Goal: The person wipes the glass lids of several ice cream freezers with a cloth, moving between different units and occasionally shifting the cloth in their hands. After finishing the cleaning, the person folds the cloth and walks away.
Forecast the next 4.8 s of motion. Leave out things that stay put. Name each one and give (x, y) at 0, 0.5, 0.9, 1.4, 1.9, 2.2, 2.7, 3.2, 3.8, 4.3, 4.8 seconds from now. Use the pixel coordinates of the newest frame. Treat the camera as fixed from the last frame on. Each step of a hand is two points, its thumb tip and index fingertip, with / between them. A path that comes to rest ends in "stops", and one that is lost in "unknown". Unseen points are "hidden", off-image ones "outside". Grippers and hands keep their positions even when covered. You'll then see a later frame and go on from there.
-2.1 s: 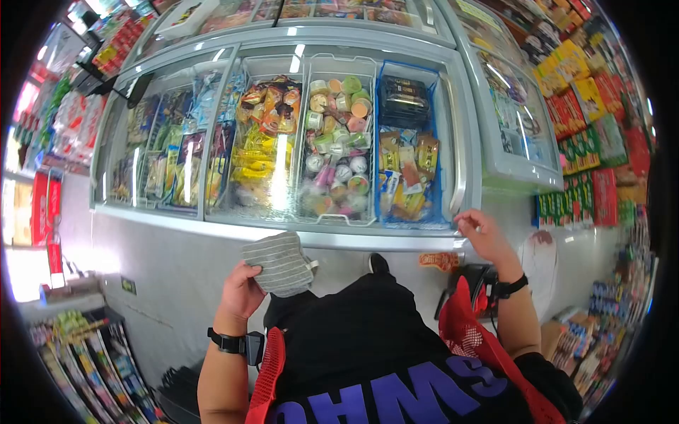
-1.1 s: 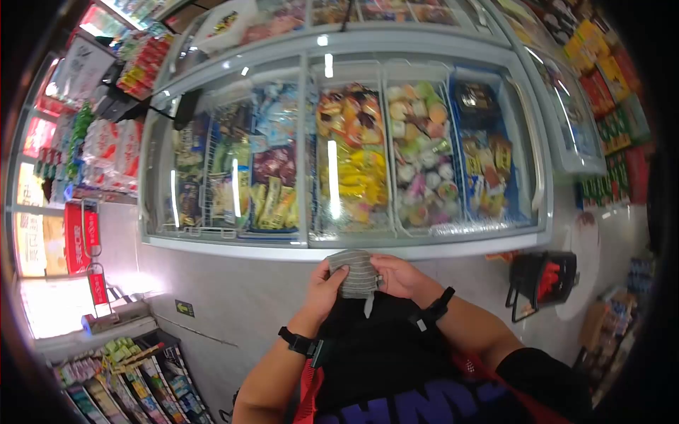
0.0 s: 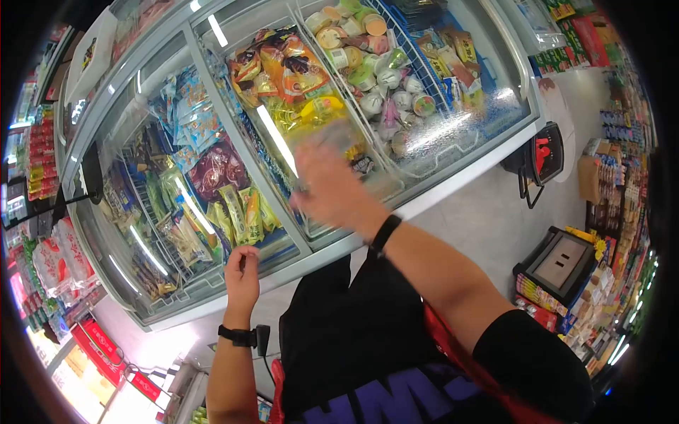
grey striped cloth: (329, 143) (424, 146) (490, 124) (526, 99) (527, 101) (433, 132) (379, 143) (261, 108) (226, 42) (237, 54) (237, 8)
left hand: (251, 253)/(255, 252) (257, 217)/(256, 204) (268, 211)/(243, 189) (268, 195)/(236, 193) (264, 190)/(235, 198) (259, 194)/(234, 198) (264, 194)/(250, 189) (246, 205)/(242, 187) (267, 206)/(244, 188) (270, 203)/(247, 189) (276, 197)/(253, 185)
right hand: (297, 199)/(301, 151) (393, 175)/(417, 140) (471, 143)/(491, 120) (509, 108)/(520, 89) (509, 118)/(522, 100) (437, 176)/(425, 129) (385, 202)/(368, 157) (260, 171)/(245, 132) (203, 82)/(207, 51) (227, 99)/(219, 68) (213, 42)/(221, 14)

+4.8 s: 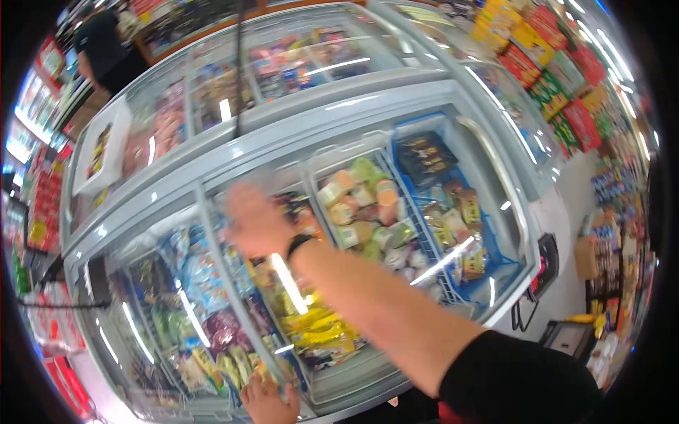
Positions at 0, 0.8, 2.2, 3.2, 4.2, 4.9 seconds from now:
grey striped cloth: (253, 189) (364, 163) (443, 204) (340, 349) (454, 177) (469, 274)
left hand: (291, 389)/(270, 375) (295, 388)/(273, 375) (283, 393)/(267, 375) (281, 388)/(267, 373) (285, 384)/(264, 371) (273, 390)/(258, 379)
right hand: (228, 230)/(236, 192) (344, 185)/(358, 150) (423, 206)/(439, 185) (360, 389)/(342, 361) (437, 202)/(441, 174) (486, 308)/(484, 279)

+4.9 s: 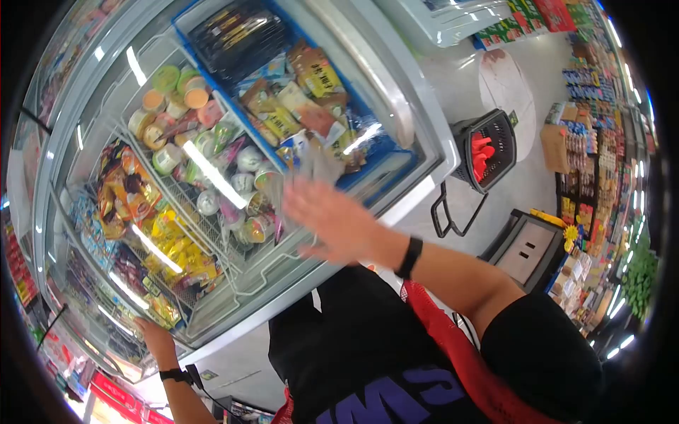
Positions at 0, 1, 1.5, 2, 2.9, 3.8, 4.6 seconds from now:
grey striped cloth: (306, 178) (252, 71) (287, 172) (260, 294) outside outside (270, 322)
right hand: (301, 248)/(290, 200) (220, 133)/(232, 72) (275, 226)/(271, 165) unknown

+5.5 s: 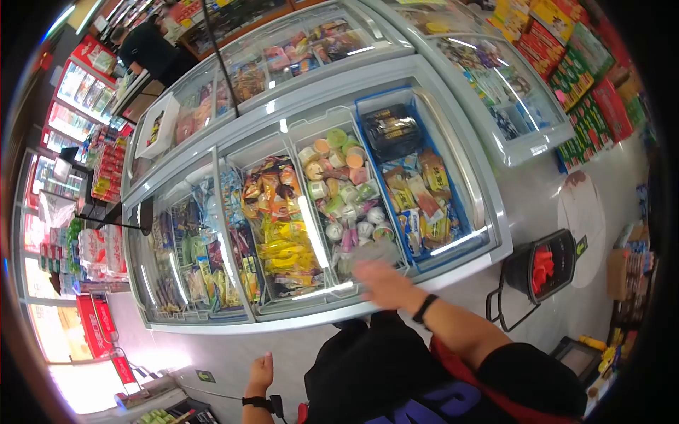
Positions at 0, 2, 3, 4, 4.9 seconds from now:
grey striped cloth: (371, 260) (383, 133) (431, 141) (292, 229) (384, 93)
left hand: (271, 356)/(271, 368) (251, 286)/(240, 282) (284, 320)/(266, 319) (276, 324)/(283, 326) (319, 323)/(300, 324)
right hand: (367, 294)/(361, 267) (357, 156)/(363, 137) (399, 159)/(413, 140) (298, 263)/(283, 241) (387, 113)/(392, 100)

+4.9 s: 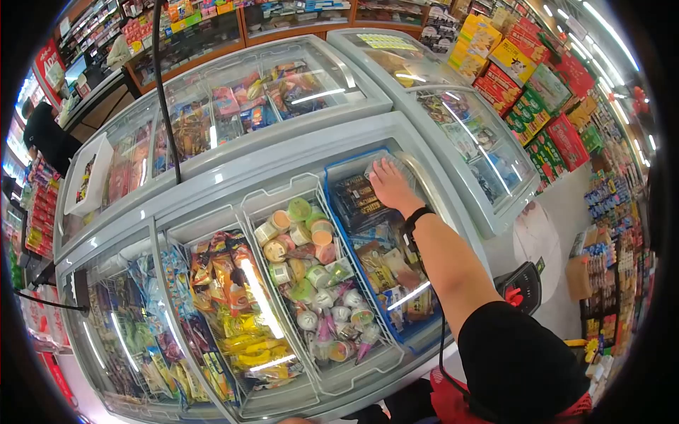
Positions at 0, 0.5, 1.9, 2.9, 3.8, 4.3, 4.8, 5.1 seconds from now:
grey striped cloth: (383, 170) (408, 300) (304, 337) (431, 318) (217, 324) (366, 229) (357, 346) (384, 307)
left hand: (315, 420)/(292, 422) outside outside outside stops
right hand: (366, 183)/(369, 167) (387, 344)/(391, 309) (322, 372)/(292, 353) (420, 345)/(423, 312) (232, 355)/(209, 341) (368, 246)/(366, 224) (369, 362)/(350, 353) (382, 324)/(373, 309)

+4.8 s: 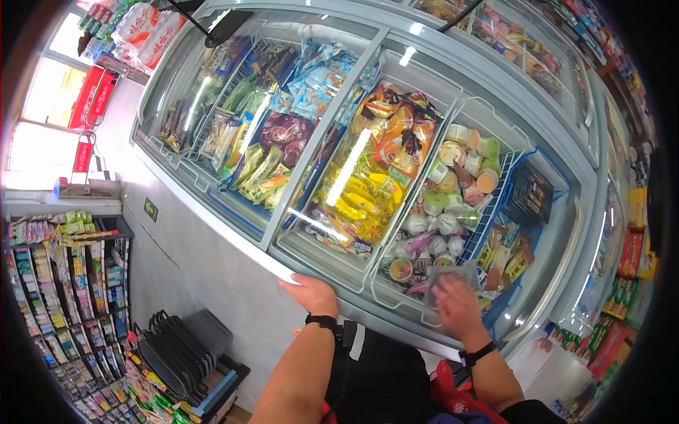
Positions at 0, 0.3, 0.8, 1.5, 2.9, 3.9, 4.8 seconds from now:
grey striped cloth: (450, 284) (493, 279) (342, 273) (291, 229) (131, 137) (125, 120) (129, 113)
left hand: (292, 276)/(281, 277) (293, 276)/(280, 277) (251, 307)/(260, 302) (171, 321)/(175, 317) (124, 138)/(129, 136) (121, 104)/(123, 109) (117, 129)/(136, 99)
right hand: (440, 306)/(439, 284) (475, 288)/(484, 272) (326, 280)/(327, 265) (275, 218)/(285, 211) (130, 140)/(139, 129) (132, 118)/(140, 117) (126, 123)/(128, 122)

